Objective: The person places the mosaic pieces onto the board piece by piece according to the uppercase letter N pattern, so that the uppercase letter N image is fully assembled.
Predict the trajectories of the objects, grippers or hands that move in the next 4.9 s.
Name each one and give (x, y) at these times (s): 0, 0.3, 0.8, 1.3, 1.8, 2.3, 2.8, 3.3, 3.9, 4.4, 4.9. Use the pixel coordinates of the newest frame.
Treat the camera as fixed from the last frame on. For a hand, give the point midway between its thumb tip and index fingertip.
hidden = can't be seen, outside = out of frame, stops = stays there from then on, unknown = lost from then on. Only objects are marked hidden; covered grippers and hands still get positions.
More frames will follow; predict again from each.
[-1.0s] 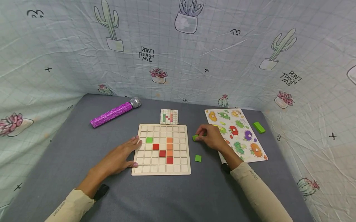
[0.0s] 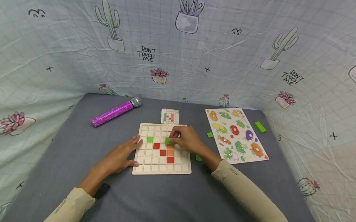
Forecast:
green square mosaic tile: (169, 141) (160, 144) (154, 146) (149, 146) stops
right hand: (168, 141) (161, 144) (154, 145) (150, 145) (151, 145) (157, 144) (172, 143) (188, 148) (197, 157) (195, 159) (191, 154)

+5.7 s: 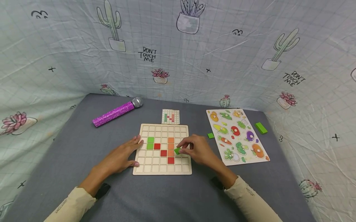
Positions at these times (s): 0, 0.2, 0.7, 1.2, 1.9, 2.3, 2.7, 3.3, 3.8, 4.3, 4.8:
green square mosaic tile: (178, 151) (172, 150) (158, 152) (150, 153) stops
right hand: (176, 151) (172, 149) (159, 151) (151, 152) (148, 154) (148, 153) (147, 154) (156, 150) (175, 143) (193, 140) (206, 138)

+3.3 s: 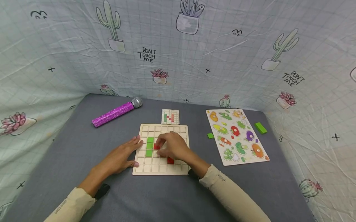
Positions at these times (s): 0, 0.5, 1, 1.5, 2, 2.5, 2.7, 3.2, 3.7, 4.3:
green square mosaic tile: (210, 136) (210, 136) (210, 136) (210, 136) (210, 136) (209, 139) (209, 140) (199, 142) (189, 146) (176, 153)
right hand: (156, 151) (175, 143) (193, 141) (206, 138) (208, 136) (206, 140) (206, 141) (198, 143) (189, 147) (176, 153)

